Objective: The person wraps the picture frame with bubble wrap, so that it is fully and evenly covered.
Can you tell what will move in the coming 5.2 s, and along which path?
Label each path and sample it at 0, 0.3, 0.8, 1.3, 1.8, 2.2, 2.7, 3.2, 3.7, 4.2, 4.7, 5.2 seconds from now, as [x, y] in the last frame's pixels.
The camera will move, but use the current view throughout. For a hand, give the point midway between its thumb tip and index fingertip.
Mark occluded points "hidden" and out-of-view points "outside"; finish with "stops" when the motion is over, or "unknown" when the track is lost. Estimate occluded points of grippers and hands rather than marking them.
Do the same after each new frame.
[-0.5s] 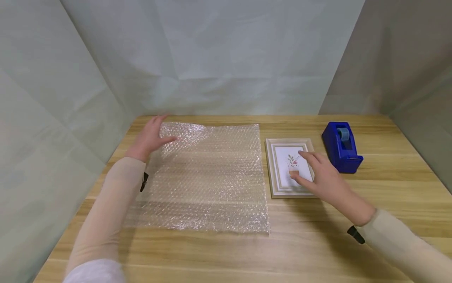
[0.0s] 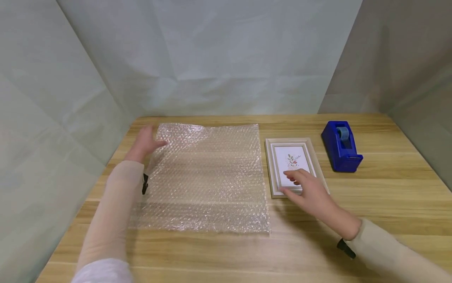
left hand: [152, 133] [150, 138] [149, 142] [147, 143] [149, 143] [150, 143] [147, 148] [142, 155] [137, 166] [137, 168] [138, 155] [140, 152]
right hand: [275, 183] [269, 195] [260, 216] [256, 219] [257, 216] [256, 213] [265, 198] [269, 183] [274, 174] [275, 173] [275, 173] [292, 186]

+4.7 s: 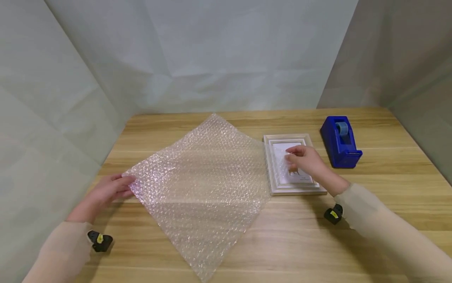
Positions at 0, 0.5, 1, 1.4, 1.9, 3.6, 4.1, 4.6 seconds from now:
picture frame with flower print: [292, 163] [292, 163] [292, 163] [294, 163] [294, 163] hidden hidden [253, 150]
right hand: [279, 155] [298, 161] [313, 173] [311, 179] [315, 177] unknown

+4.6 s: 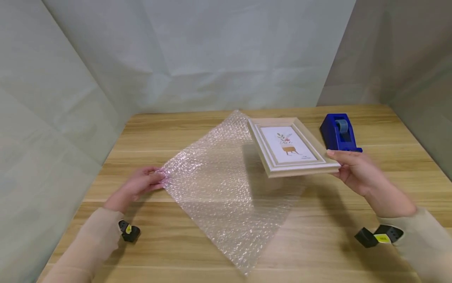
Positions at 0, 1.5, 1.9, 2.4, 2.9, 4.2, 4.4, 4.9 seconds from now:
clear bubble wrap sheet: [241, 178] [241, 178] [242, 179] [241, 179] [242, 180] [242, 179] [242, 177] [242, 162]
picture frame with flower print: [288, 145] [243, 163] stops
left hand: [157, 176] [156, 176] [156, 176] [156, 175] [152, 166] [205, 224] [204, 221] [202, 205]
right hand: [318, 154] [264, 172] [262, 175] [261, 178] [263, 179] [265, 217] [264, 216] [265, 199]

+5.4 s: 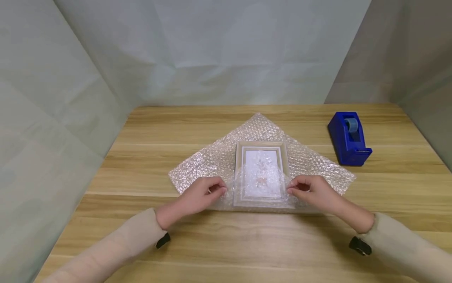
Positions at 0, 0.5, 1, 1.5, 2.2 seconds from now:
left hand: [218, 193] [219, 192] [231, 185] [237, 190] unknown

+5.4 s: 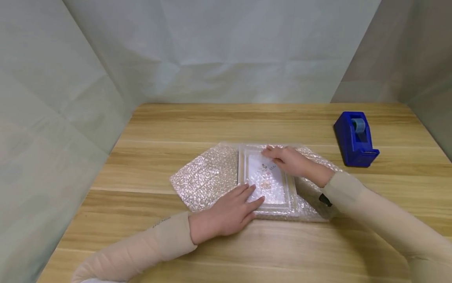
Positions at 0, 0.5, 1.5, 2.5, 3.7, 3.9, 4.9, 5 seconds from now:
clear bubble wrap sheet: [264, 181] [264, 180] [264, 181] [266, 181] [264, 179] [265, 180] [281, 180] [281, 180]
left hand: [253, 208] [254, 212] [253, 209] [195, 167] [192, 203] [201, 207] [226, 197] [227, 198]
right hand: [260, 156] [259, 162] [256, 180] [256, 188] stops

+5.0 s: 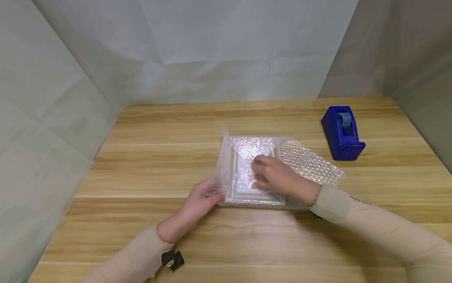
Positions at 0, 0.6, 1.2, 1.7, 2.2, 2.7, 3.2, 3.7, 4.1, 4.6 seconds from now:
left hand: [215, 188] [230, 188] [228, 179] [234, 175] [240, 175] [243, 175] [244, 176] [250, 187] unknown
right hand: [244, 178] [248, 178] [253, 173] [256, 170] [256, 167] [262, 173] [262, 187] [265, 188] [302, 178] [323, 169]

